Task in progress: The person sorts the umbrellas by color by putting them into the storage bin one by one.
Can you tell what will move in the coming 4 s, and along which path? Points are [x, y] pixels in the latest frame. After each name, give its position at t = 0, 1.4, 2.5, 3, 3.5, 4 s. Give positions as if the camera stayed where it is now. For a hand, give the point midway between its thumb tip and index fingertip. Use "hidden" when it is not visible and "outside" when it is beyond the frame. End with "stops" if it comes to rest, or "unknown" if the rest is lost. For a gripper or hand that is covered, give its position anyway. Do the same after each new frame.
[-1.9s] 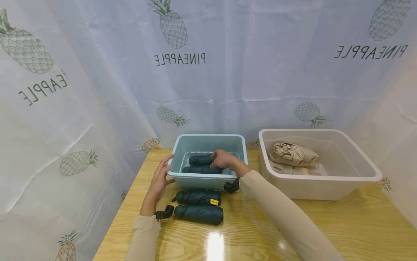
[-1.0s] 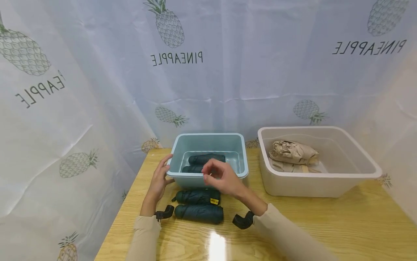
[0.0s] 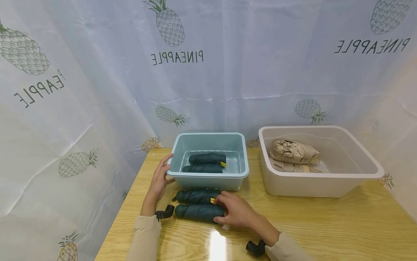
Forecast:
dark teal folded umbrella: [199, 212] [199, 212] [202, 212] [204, 211] [203, 203] [203, 195]
right hand: [213, 215] [212, 216] [212, 214] [212, 213] [215, 205] [219, 195]

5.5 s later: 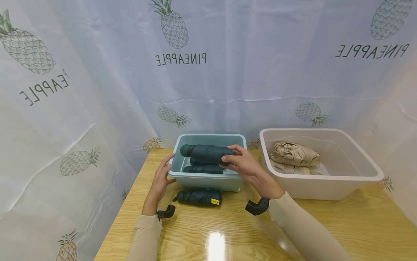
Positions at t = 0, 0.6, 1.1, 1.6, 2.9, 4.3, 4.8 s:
dark teal folded umbrella: [208, 153] [205, 146] [206, 143] [208, 145] [210, 153] [208, 160] [208, 160]
right hand: [225, 155] [221, 145] [219, 141] [218, 142] [220, 148] [206, 183] [214, 200]

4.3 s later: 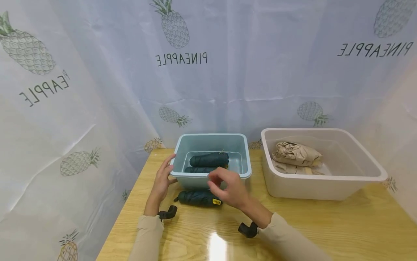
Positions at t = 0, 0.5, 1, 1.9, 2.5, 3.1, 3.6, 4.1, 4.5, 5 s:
dark teal folded umbrella: [199, 199] [199, 199] [201, 200] [201, 202] [203, 206] [204, 208] [205, 211] [205, 204] [207, 196] [214, 185]
right hand: [208, 183] [215, 201] [213, 202] [211, 209] [212, 208] [212, 209] [213, 209] [217, 204] [221, 195] [230, 186]

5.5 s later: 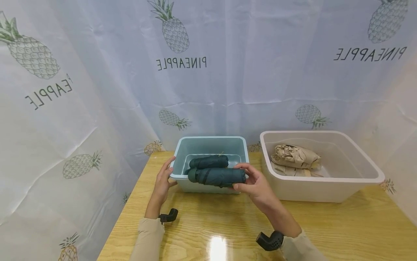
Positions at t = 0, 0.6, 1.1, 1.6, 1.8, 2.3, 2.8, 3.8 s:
dark teal folded umbrella: [217, 176] [216, 165] [216, 151] [213, 146] [213, 145] [214, 149] [213, 153] [211, 154]
right hand: [234, 180] [233, 165] [231, 148] [227, 143] [227, 141] [223, 146] [222, 150] [227, 149]

